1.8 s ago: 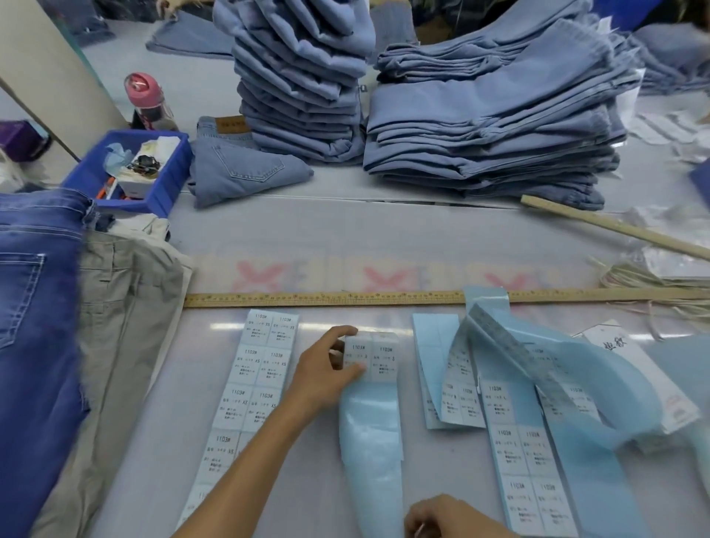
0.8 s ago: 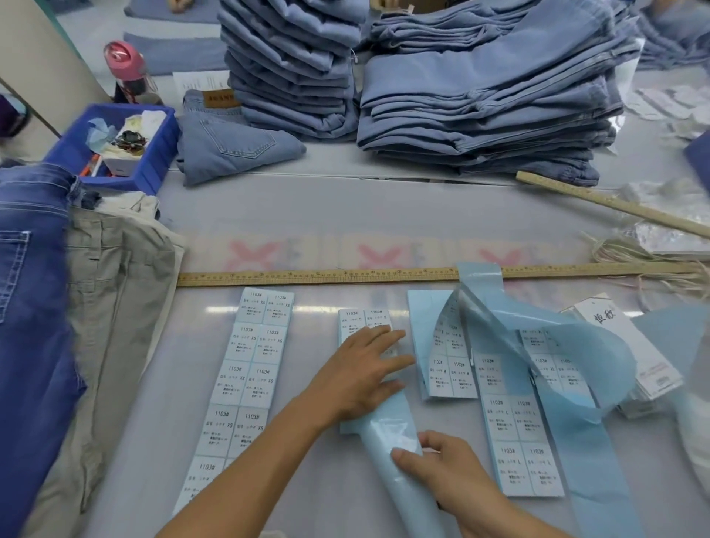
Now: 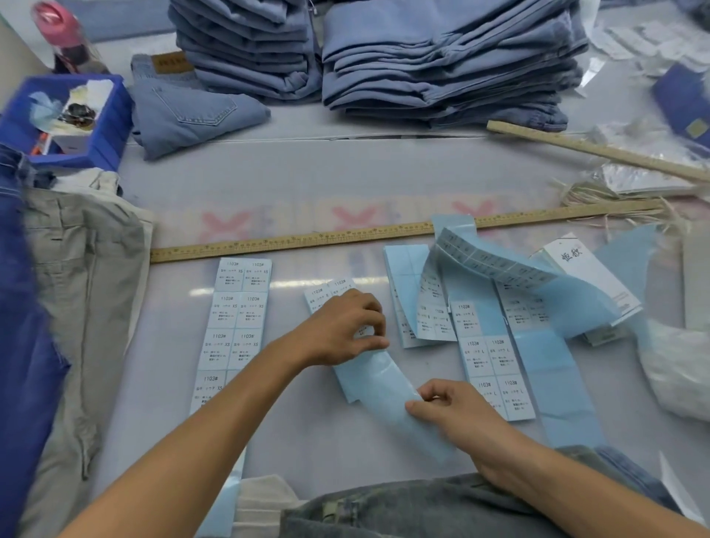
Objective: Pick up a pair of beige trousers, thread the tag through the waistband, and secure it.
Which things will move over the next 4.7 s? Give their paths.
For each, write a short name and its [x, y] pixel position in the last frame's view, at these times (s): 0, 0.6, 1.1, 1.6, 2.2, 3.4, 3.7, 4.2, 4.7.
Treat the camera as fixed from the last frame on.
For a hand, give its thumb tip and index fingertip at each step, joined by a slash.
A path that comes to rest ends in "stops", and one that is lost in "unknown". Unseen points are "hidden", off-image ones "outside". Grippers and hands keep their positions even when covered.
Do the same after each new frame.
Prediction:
short blue label strip: [344, 333] [316, 341] [336, 348] [349, 354] [349, 358] [356, 360] [307, 338] [319, 340] [319, 340]
blank blue backing piece: [405, 408] [412, 385] [420, 391] [427, 415] [434, 429] [641, 410] stops
long blue label strip: [435, 277] [435, 277] [435, 277] [435, 277] [435, 277] [448, 278] [408, 293] [417, 289] [428, 279]
left hand: [389, 340]/[381, 337] [349, 338]/[361, 315] [394, 342]/[392, 341] [386, 341]/[377, 344] [378, 338]/[371, 342] [372, 399]/[367, 365] [311, 399]/[325, 364] [389, 306]/[394, 273] [417, 294]/[403, 281]
right hand: [407, 405]/[412, 412] [432, 373]/[419, 368] [411, 359]/[416, 359] [408, 371]/[419, 382] [419, 382]/[427, 393] [417, 330]/[438, 278] [376, 358]/[384, 308] [409, 342]/[401, 327] [550, 325]/[561, 264]

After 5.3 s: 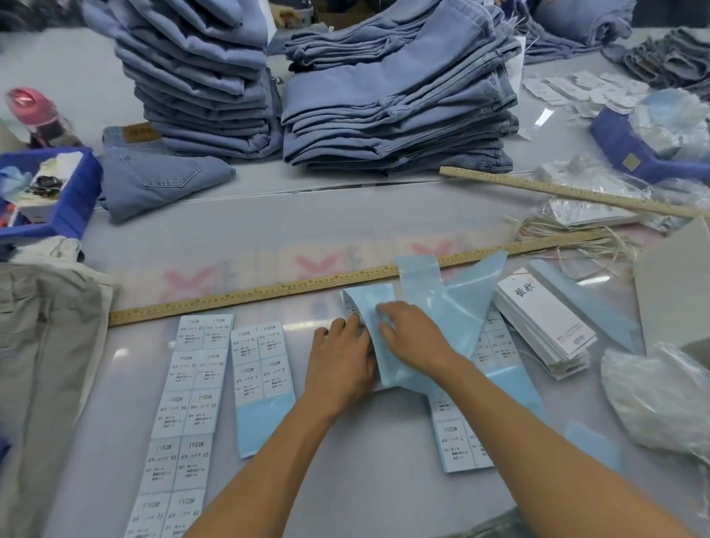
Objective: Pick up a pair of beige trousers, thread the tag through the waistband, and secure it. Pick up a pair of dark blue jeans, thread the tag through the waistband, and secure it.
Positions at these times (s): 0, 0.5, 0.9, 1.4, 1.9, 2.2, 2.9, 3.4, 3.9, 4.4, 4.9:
long blue label strip: [383, 327] [348, 373] [342, 357] [353, 387] [334, 355] stops
dark blue jeans: outside outside outside outside outside outside outside outside outside [25, 496] [163, 474]
left hand: [370, 346]/[371, 322] [324, 360]/[328, 337] [412, 342]/[426, 319] [392, 347]/[422, 332] [461, 504]/[461, 467] outside outside outside outside outside outside
right hand: [382, 322]/[378, 307] [433, 298]/[420, 281] [430, 364]/[424, 338] [498, 374]/[494, 350] [480, 455]/[462, 426] outside/[479, 503] outside outside outside outside outside

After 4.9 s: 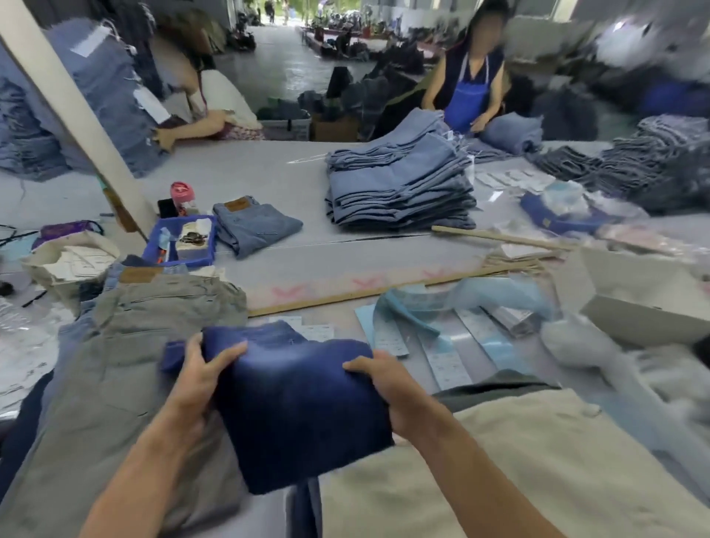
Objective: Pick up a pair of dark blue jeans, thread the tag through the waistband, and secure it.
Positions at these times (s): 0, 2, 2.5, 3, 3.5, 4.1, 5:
dark blue jeans: [294, 399] [442, 463] [465, 470] [522, 467] [509, 482] [546, 462] [509, 432]
left hand: [243, 345]/[227, 338] [173, 412]/[162, 411] unknown
right hand: [344, 369]/[335, 360] [513, 373]/[498, 364] [547, 374]/[539, 363] [657, 368]/[647, 320] [670, 466]/[675, 440] [707, 431]/outside [595, 371]/[593, 358]

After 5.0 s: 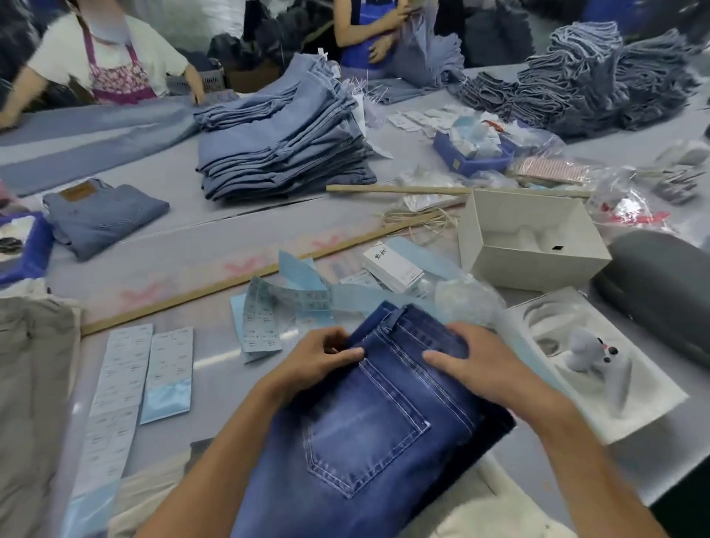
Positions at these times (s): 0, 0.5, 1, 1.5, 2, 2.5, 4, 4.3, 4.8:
long blue label strip: [261, 313] [261, 313] [261, 313] [261, 313] [261, 313] [261, 313] [261, 313] [261, 313] [273, 296]
dark blue jeans: [349, 438] [349, 439] [341, 435] [370, 483] [354, 486] [352, 521] [353, 485] stops
left hand: [365, 354]/[359, 351] [376, 365]/[371, 371] [379, 346]/[377, 338] [426, 399]/[412, 364] [300, 435]/[303, 403] [544, 500]/[538, 439] [274, 512]/[274, 470] [249, 421]/[253, 402] [271, 334]/[274, 323]
right hand: [422, 360]/[428, 342] [425, 376]/[435, 361] [442, 376]/[446, 354] [512, 454]/[507, 446] [531, 459]/[529, 439] outside/[514, 518] [522, 403]/[521, 359] [387, 360]/[373, 348] [319, 291]/[337, 265]

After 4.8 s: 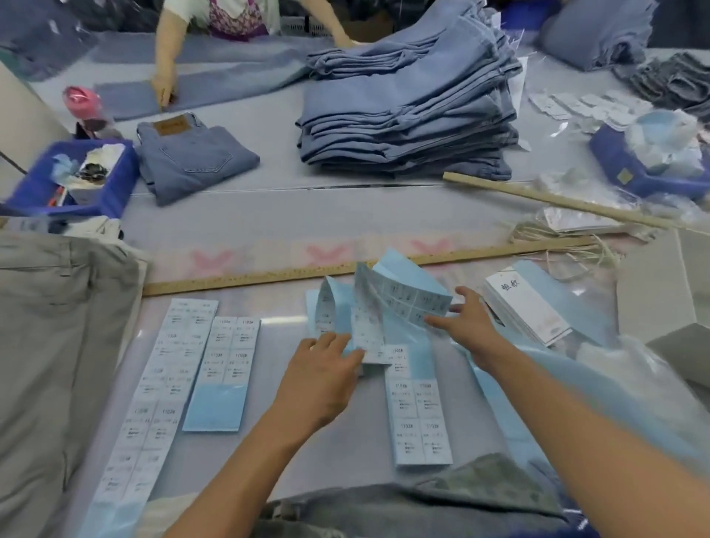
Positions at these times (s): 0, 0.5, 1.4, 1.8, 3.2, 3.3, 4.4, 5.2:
long blue label strip: [364, 311] [332, 319] [346, 304] [375, 281] [316, 327] [318, 325] [322, 333] [321, 348]
small white size sticker: hidden hidden [379, 227] [412, 234] [321, 254] [329, 254] [332, 270] [326, 293]
left hand: [356, 367]/[360, 350] [296, 334]/[298, 324] [321, 324]/[313, 326] [358, 259]/[346, 254] [315, 384]/[316, 371] [311, 390]/[317, 371] [314, 271]/[304, 249] [331, 288]/[320, 308]
right hand: [424, 319]/[451, 288] [326, 376]/[321, 354] [398, 240]/[438, 214] [369, 277]/[367, 261] [324, 289]/[319, 287] [329, 289]/[326, 286] [337, 306]/[329, 300] [331, 289]/[333, 288]

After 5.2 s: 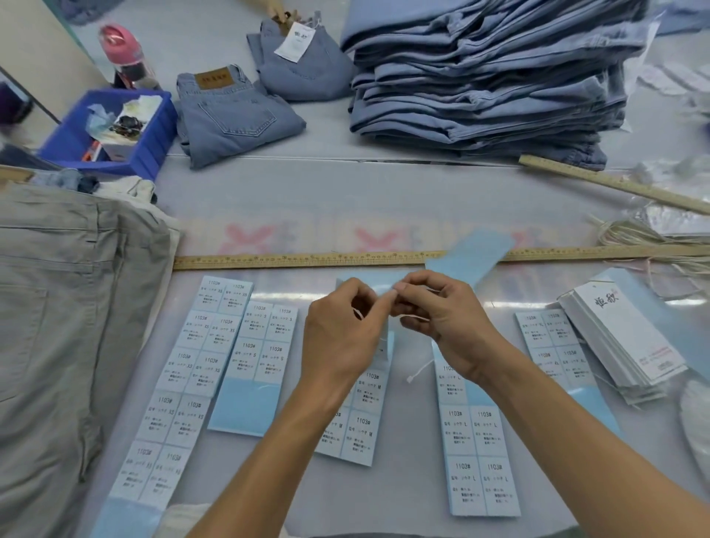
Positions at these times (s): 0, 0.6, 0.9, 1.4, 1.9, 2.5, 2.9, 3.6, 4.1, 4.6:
long blue label strip: [366, 349] [367, 321] stops
small white size sticker: [388, 294] [355, 332] [338, 363] [505, 440] [623, 507] outside outside outside outside outside
white paper hang tag: [628, 328] [628, 328] [628, 328] [628, 328] [628, 328] [626, 313] [632, 320] [657, 325] [620, 393] outside
left hand: [395, 289]/[379, 312] [339, 343]/[342, 354] [320, 378]/[322, 395] [486, 449]/[476, 477] [623, 517]/outside [667, 370]/[672, 358] [646, 363]/[649, 363] [678, 357]/[673, 351] [606, 406]/[615, 389] outside
right hand: [394, 289]/[396, 289] [403, 284]/[404, 286] [416, 300]/[431, 274] [563, 477]/[567, 486] [666, 514]/[666, 532] outside outside outside outside outside

